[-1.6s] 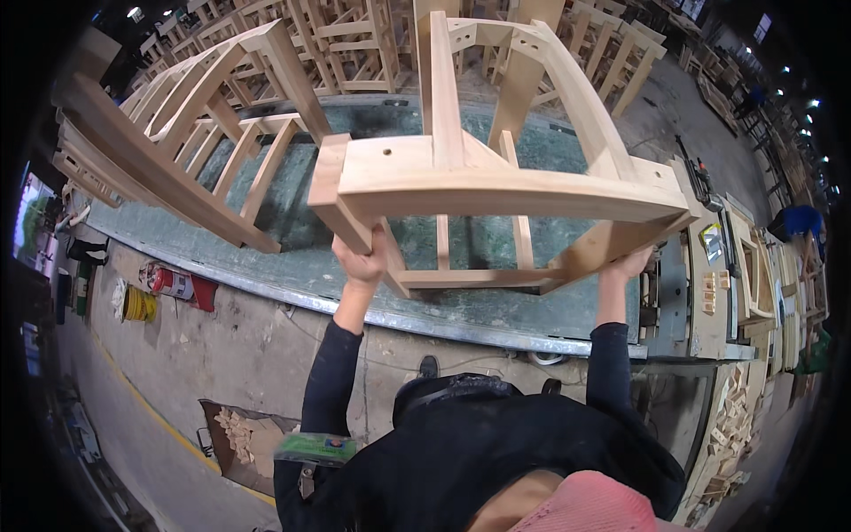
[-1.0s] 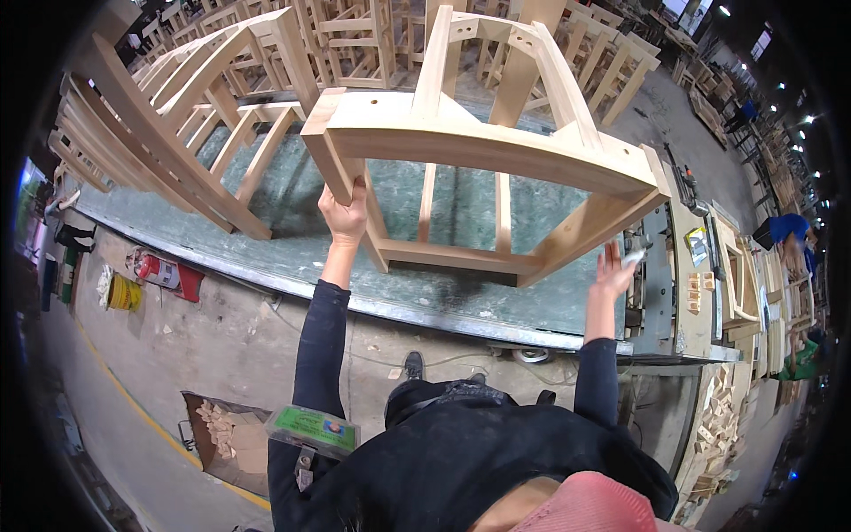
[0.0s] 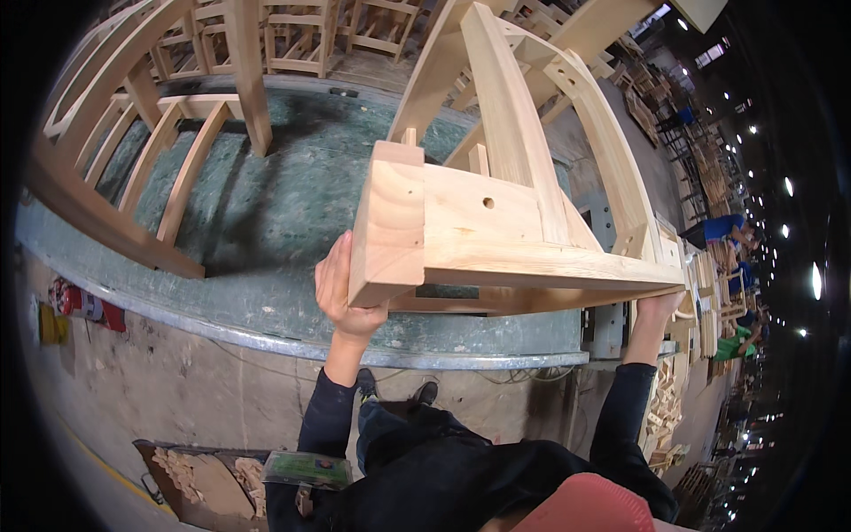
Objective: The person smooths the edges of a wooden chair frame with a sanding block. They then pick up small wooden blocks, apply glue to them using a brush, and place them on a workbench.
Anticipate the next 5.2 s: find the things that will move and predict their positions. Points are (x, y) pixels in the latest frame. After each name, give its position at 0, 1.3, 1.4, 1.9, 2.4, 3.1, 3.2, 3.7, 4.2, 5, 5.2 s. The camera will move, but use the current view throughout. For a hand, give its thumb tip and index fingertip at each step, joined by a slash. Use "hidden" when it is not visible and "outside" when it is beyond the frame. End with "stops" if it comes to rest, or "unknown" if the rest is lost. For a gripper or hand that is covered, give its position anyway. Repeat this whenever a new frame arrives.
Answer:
wooden chair frame: (512, 199) (640, 336) stops
small white glue bottle: hidden (573, 519) (572, 530) outside (631, 507) hidden hidden hidden hidden hidden hidden
left hand: (381, 277)/(350, 241) (413, 342)/(416, 344) (443, 374)/(442, 373) (509, 410)/(503, 414) (573, 403)/(569, 404) (534, 430)/(528, 431) (550, 430)/(543, 433) (601, 439)/(594, 447) (642, 459)/(639, 459) (642, 491)/(639, 485) (640, 492)/(639, 486)
right hand: (684, 270)/(670, 249) (574, 519)/(568, 516) (573, 529)/(567, 527) outside (631, 504)/(628, 505) (642, 485)/(640, 487) (649, 483)/(649, 484) (669, 477)/(670, 475) (647, 491)/(651, 483) (641, 493)/(643, 491) (640, 496)/(642, 493)

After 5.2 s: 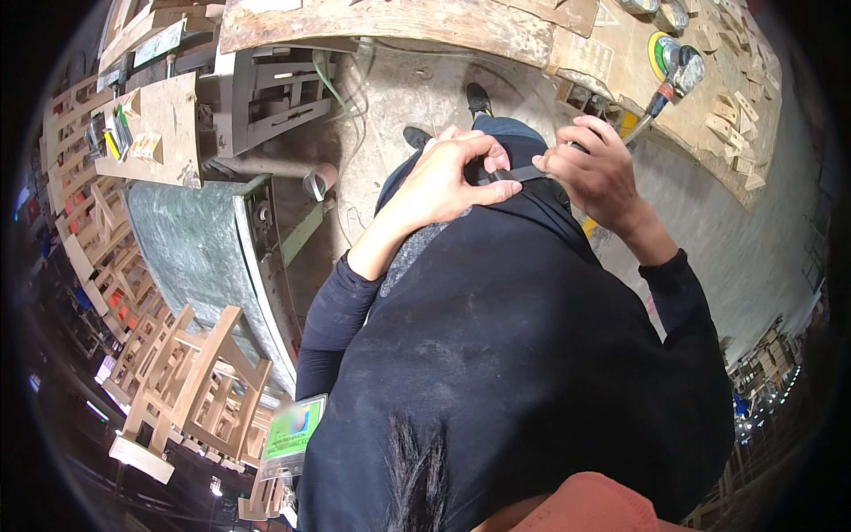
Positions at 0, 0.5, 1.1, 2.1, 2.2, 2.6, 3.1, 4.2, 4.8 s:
left hand: (514, 193)/(500, 169) (518, 203)/(505, 180) (380, 179)/(375, 152) (423, 292)/(422, 284) (424, 294)/(422, 285) (400, 309)/(399, 300) (362, 285)/(367, 272) (519, 191)/(498, 170) (505, 202)/(498, 178)
right hand: (555, 167)/(546, 162) (569, 170)/(567, 167) (584, 191)/(587, 156) (573, 219)/(575, 203) (575, 221)/(576, 205) (586, 236)/(587, 223) (594, 232)/(587, 214) (572, 172)/(561, 162) (590, 188)/(583, 174)

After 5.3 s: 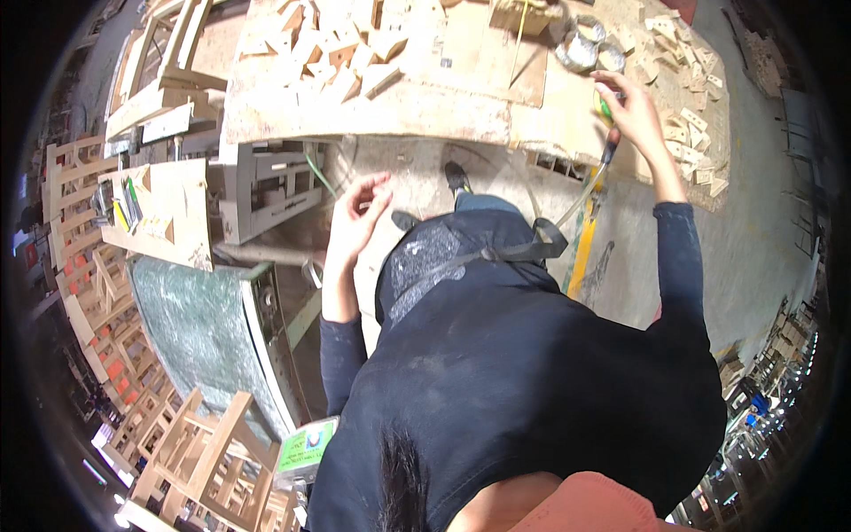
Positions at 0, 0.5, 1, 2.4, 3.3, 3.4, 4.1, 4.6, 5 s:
wooden chair frame: (202, 465) (202, 465) (202, 465) (202, 465) (202, 465) (202, 465) (202, 465) (225, 420) (234, 416)
dark sanding block: outside outside outside hidden (221, 454) (232, 461) (190, 468) (171, 470) (172, 466)
left hand: (389, 195)/(387, 178) (378, 205)/(372, 192) (398, 192)/(392, 185) (404, 282)/(395, 277) (305, 480)/(301, 476) (296, 483)/(291, 478) (215, 474)/(215, 470) (175, 481)/(176, 483) (175, 477)/(175, 480)
right hand: (597, 89)/(595, 77) (608, 30)/(607, 28) (570, 63)/(582, 60) outside (233, 474)/(229, 468) (241, 478)/(236, 475) (213, 521)/(209, 520) (207, 504)/(204, 505) (210, 502)/(204, 502)

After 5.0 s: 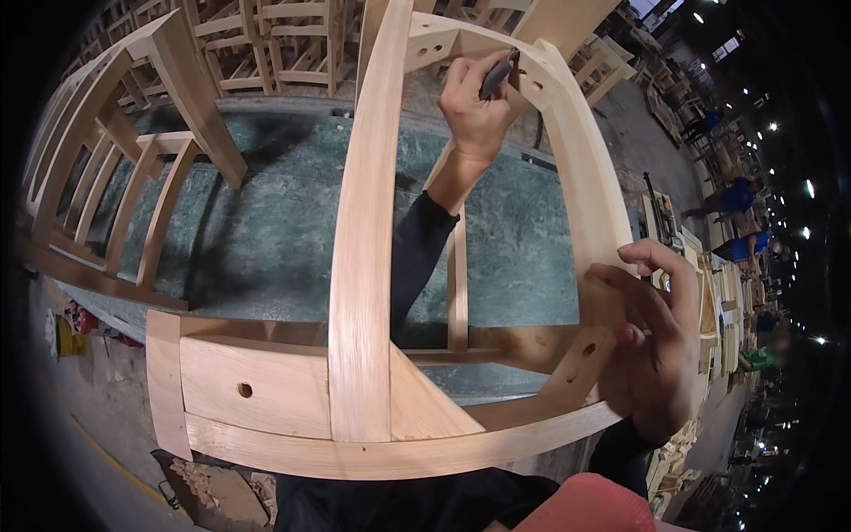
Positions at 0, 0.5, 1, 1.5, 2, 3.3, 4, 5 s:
wooden chair frame: (445, 293) (453, 280) (452, 289) (440, 288) (453, 288) (451, 279) (444, 282) (447, 272)
dark sanding block: (496, 77) (502, 82) (493, 83) (496, 87) (507, 77) (511, 84) (511, 61) (511, 62)
left hand: (505, 68)/(502, 56) (498, 78)/(509, 53) (494, 83)/(498, 64) (490, 80)/(499, 59) (491, 82)/(501, 57) (492, 81)/(504, 61) (499, 65)/(504, 44) (495, 70)/(499, 48)
right hand: (611, 326)/(606, 270) (622, 326)/(606, 269) (620, 330)/(606, 271) (615, 333)/(600, 270) (617, 330)/(600, 269) (612, 312)/(596, 264) (605, 314)/(594, 265) (596, 311)/(591, 266)

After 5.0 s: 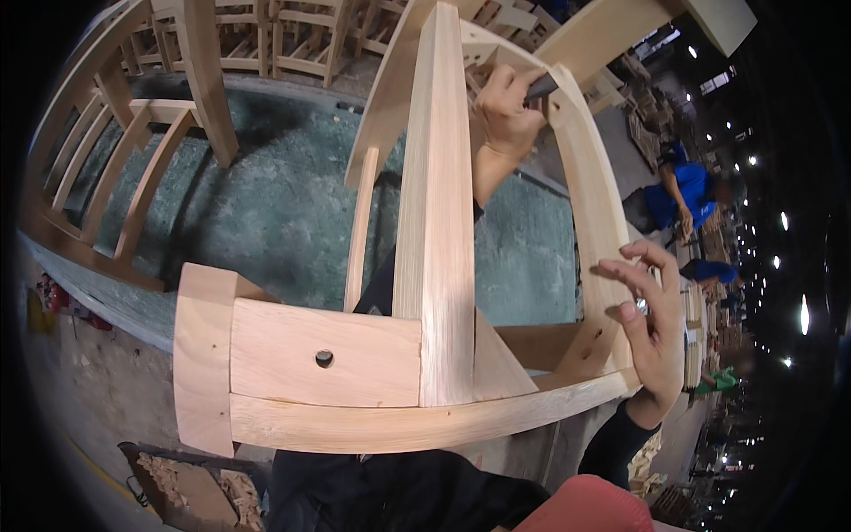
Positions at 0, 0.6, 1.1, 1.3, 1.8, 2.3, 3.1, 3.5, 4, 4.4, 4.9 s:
wooden chair frame: (465, 273) (463, 273) (462, 272) (461, 261) (462, 263) (458, 257) (451, 262) (439, 251) (427, 239) (416, 237) (417, 243)
dark sanding block: (540, 88) (525, 111) (536, 82) (499, 114) (525, 93) (481, 106) (485, 107) (418, 228) (356, 354) (297, 358) (296, 374)
left hand: (531, 94)/(540, 76) (521, 108)/(531, 90) (518, 90)/(532, 70) (497, 115)/(510, 95) (514, 98)/(532, 80) (485, 103)/(489, 91) (487, 106)/(488, 98) (405, 258)/(398, 248) (360, 346)/(358, 342) (305, 360)/(301, 347) (300, 379)/(296, 367)
right hand: (620, 307)/(613, 272) (619, 302)/(611, 268) (617, 295)/(610, 262) (617, 294)/(609, 263) (616, 292)/(606, 261) (616, 280)/(605, 251) (612, 272)/(605, 237) (627, 238)/(617, 215) (611, 234)/(605, 214) (617, 239)/(609, 218) (621, 236)/(612, 221)

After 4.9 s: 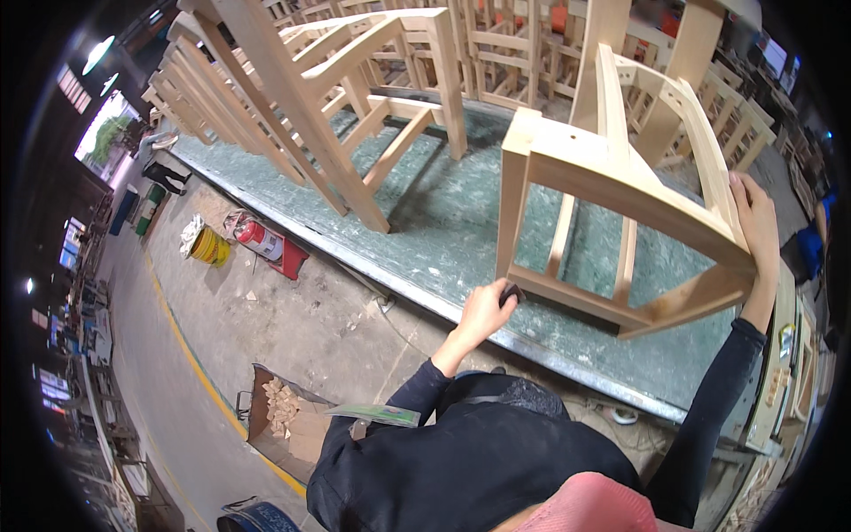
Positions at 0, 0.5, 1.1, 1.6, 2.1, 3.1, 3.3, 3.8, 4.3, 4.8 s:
wooden chair frame: (618, 199) (624, 191) (624, 191) (624, 191) (616, 194) (655, 191) (655, 187) (654, 135) (633, 112) (626, 113)
dark sanding block: (511, 294) (535, 304) (593, 322) (727, 370) (757, 339) (812, 255) (779, 146) (659, 83) (641, 97) (637, 92)
left hand: (513, 297)/(512, 289) (540, 307)/(537, 293) (585, 322)/(591, 304) (514, 232)/(482, 194) (518, 214)/(506, 199) (635, 231)/(646, 158) (656, 249)/(650, 187) (695, 255)/(652, 239) (673, 235)/(639, 231) (666, 236)/(629, 235)
right hand: (736, 177)/(734, 177) (750, 219)/(749, 199) (580, 325)/(601, 296) (735, 363)/(735, 340) (715, 301)/(707, 288) (810, 249)/(803, 243) (773, 148)/(770, 142) (669, 85)/(665, 77) (657, 87)/(651, 85) (656, 81)/(650, 80)

